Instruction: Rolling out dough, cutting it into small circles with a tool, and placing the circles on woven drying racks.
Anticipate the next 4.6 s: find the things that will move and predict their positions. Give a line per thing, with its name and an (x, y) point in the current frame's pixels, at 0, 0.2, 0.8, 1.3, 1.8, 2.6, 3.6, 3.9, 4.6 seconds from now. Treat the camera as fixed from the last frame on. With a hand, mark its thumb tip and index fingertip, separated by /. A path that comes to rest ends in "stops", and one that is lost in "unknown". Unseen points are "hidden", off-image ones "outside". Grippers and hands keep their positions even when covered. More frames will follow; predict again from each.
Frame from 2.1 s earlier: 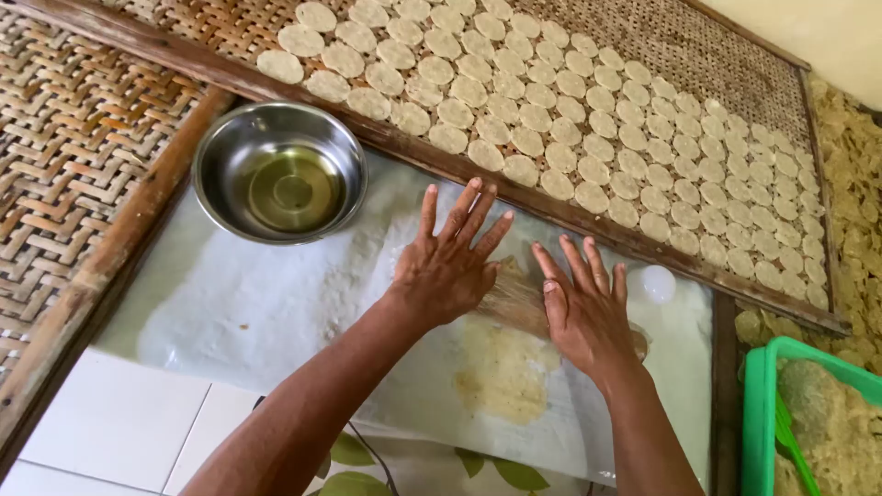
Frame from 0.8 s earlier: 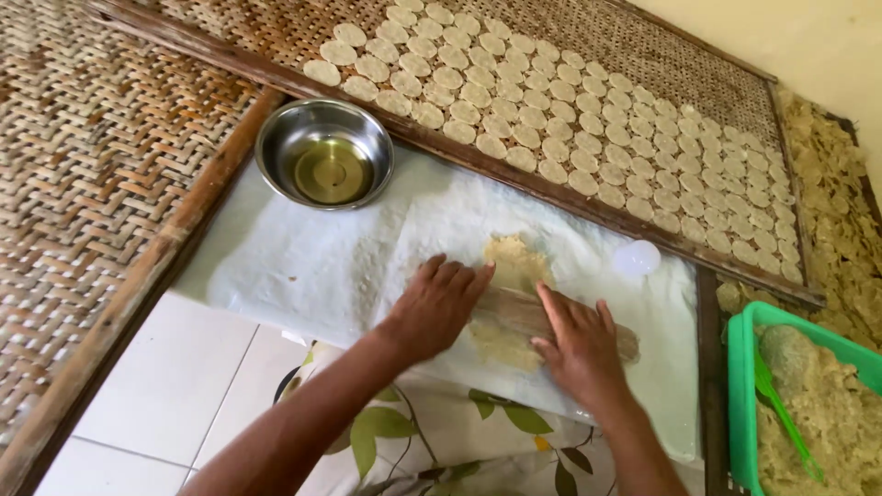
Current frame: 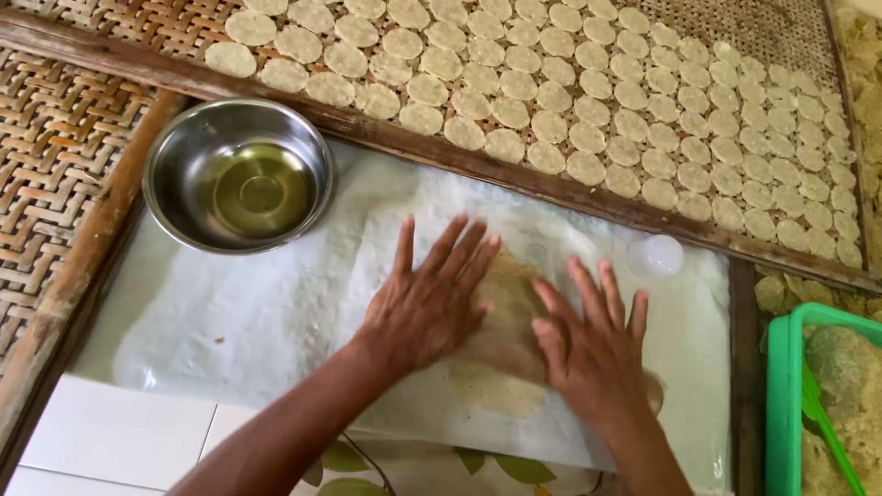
wooden rolling pin: (518, 354) (523, 323) (521, 389) (516, 424) (524, 355) (533, 355) (517, 393) (512, 316) (527, 270)
left hand: (493, 307)/(493, 236) (501, 242)/(510, 174) (472, 355)/(458, 288) (466, 414)/(451, 345) (482, 301)/(480, 234) (494, 332)/(484, 270) (430, 383)/(469, 325) (451, 322)/(469, 259) (484, 238)/(498, 175)
right hand: (540, 322)/(539, 280) (554, 268)/(556, 233) (542, 369)/(528, 322) (537, 419)/(529, 369) (549, 311)/(549, 271) (554, 335)/(554, 282) (536, 419)/(544, 359) (526, 336)/(538, 289) (559, 249)/(551, 217)

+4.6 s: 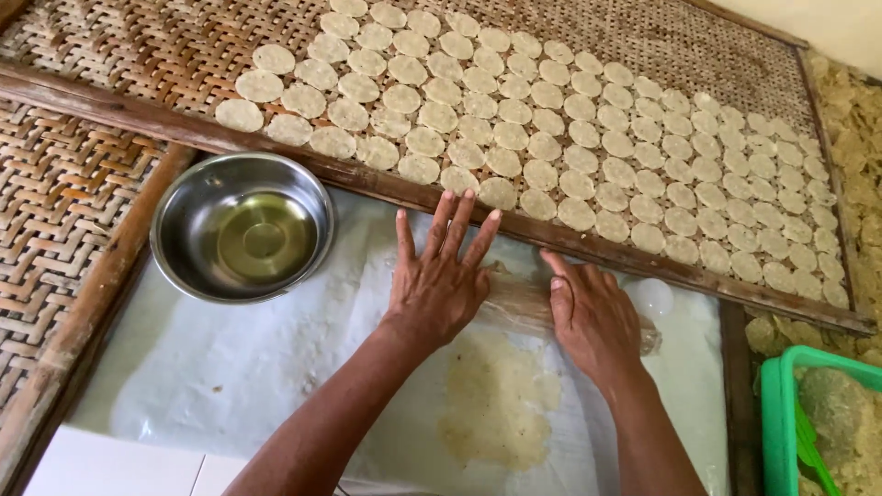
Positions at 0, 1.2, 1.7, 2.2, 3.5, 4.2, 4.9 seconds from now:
wooden rolling pin: (526, 306) (523, 298) (524, 299) (526, 317) (520, 432) (528, 317) (533, 355)
left hand: (482, 274)/(494, 212) (453, 301)/(472, 249) (489, 290)/(469, 262) (496, 300)/(479, 252) (497, 445)/(483, 355) (475, 238)/(497, 183) (480, 326)/(485, 257)
right hand: (558, 283)/(549, 250) (542, 331)/(556, 276) (542, 334)/(546, 278) (555, 347)/(558, 295) (547, 452)/(570, 397) (559, 250)/(569, 235) (580, 301)/(579, 253)

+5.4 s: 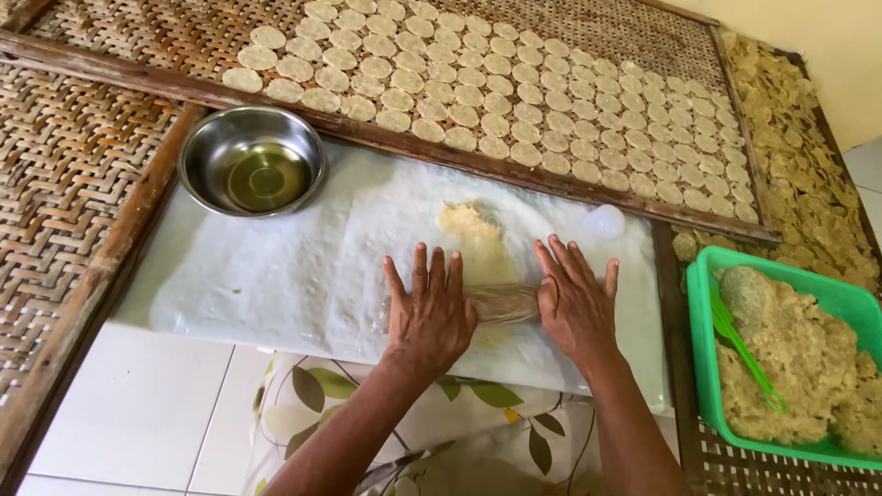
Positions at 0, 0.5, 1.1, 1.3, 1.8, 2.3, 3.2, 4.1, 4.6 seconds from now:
wooden rolling pin: (500, 306) (497, 325) (481, 224) (476, 246) (473, 288) (473, 352) (461, 248) (487, 307) (480, 341)
left hand: (468, 304)/(451, 253) (459, 377)/(461, 322) (456, 201)/(445, 147) (453, 230)/(439, 179) (442, 276)/(422, 233) (425, 358)/(423, 302) (429, 254)/(419, 201) (442, 288)/(427, 244) (440, 353)/(424, 293)
right hand: (549, 283)/(541, 244) (540, 345)/(556, 302) (518, 204)/(519, 169) (516, 230)/(513, 196) (524, 278)/(514, 244) (508, 356)/(516, 304) (517, 260)/(502, 232) (516, 290)/(513, 257) (513, 350)/(528, 304)

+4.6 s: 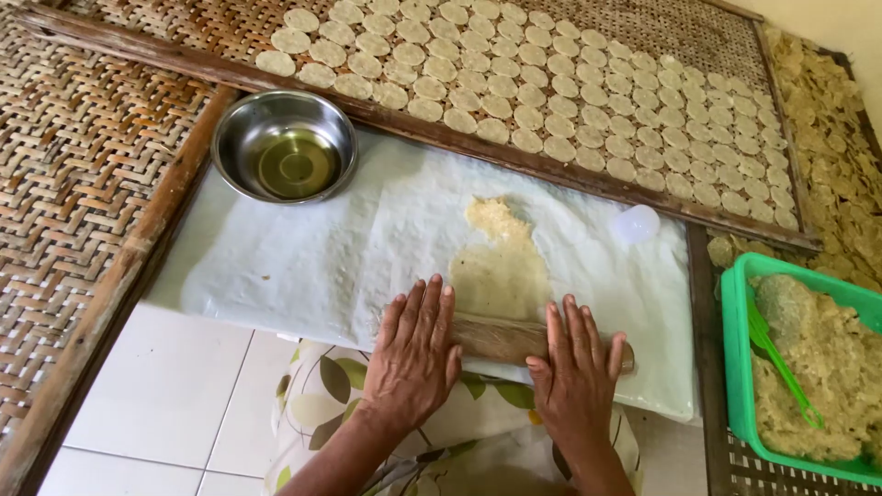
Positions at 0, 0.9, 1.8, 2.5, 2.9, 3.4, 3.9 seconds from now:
wooden rolling pin: (504, 342) (503, 231) (655, 337) (600, 304) stops
small white round plastic cutter: (637, 223) (637, 223) (637, 223) (625, 227) (596, 245) (470, 267) (465, 269)
left hand: (458, 349)/(444, 288) (474, 213)/(464, 162) (395, 302)/(418, 271) (429, 368)/(445, 343) (433, 369)/(443, 349) stops
right hand: (532, 351)/(550, 305) (529, 225)/(532, 192) (630, 376)/(688, 347) (618, 239)/(628, 202) (579, 260)/(590, 218) (462, 288)/(449, 244) (456, 282)/(442, 243)

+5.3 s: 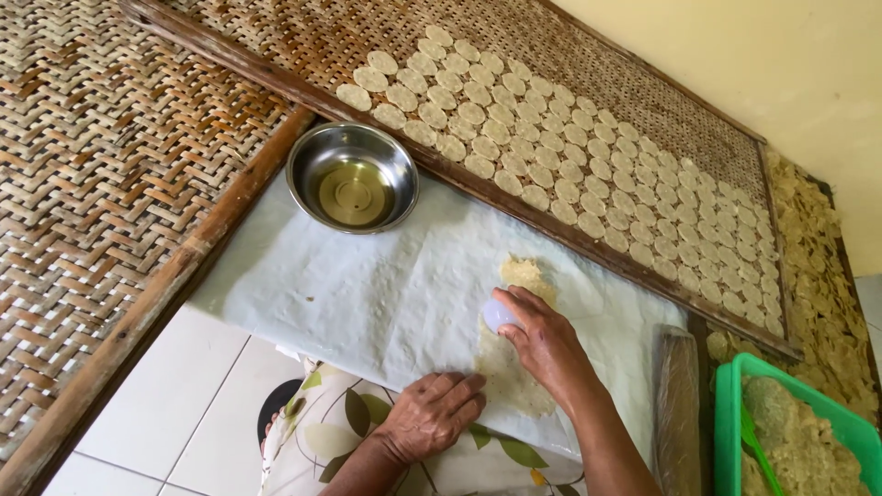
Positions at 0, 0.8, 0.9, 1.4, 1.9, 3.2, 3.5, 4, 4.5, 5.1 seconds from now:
small white round plastic cutter: (500, 314) (500, 314) (498, 313) (496, 312) (498, 310) (498, 312) (494, 310) (497, 311) (548, 323) (532, 320)
right hand: (502, 329)/(499, 291) (504, 329)/(497, 291) (503, 328)/(496, 290) (500, 327)/(492, 288) (499, 326)/(496, 287) (501, 329)/(501, 288) (497, 328)/(493, 288) (501, 323)/(499, 284) (551, 341)/(551, 296) (535, 337)/(533, 295)

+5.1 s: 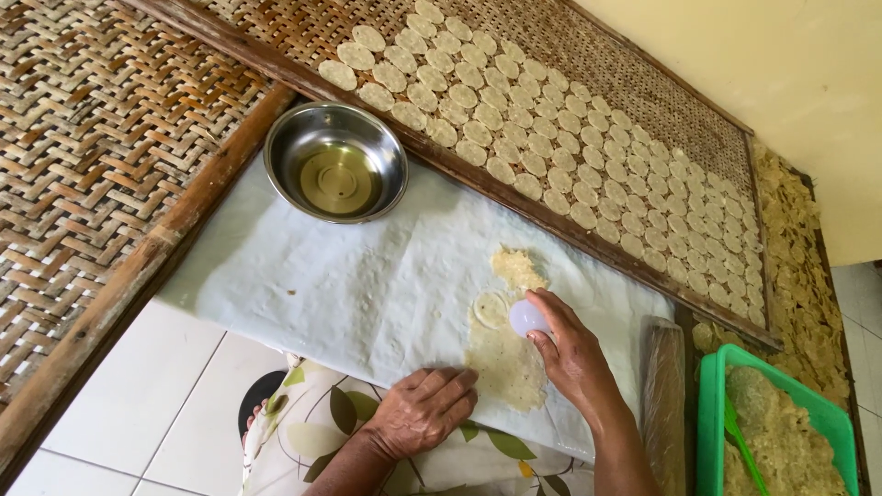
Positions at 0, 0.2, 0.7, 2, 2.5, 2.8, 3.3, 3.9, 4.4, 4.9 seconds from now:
small white round plastic cutter: (528, 318) (527, 318) (526, 321) (550, 342) (624, 363) (607, 365) (529, 351) (504, 343) (499, 341) (496, 340)
right hand: (529, 335)/(529, 292) (530, 334)/(527, 293) (529, 337)/(527, 297) (551, 363)/(556, 320) (623, 375)/(639, 340) (607, 379)/(619, 343) (533, 371)/(536, 326) (506, 362)/(504, 320) (503, 361)/(499, 319) (500, 357)/(497, 316)

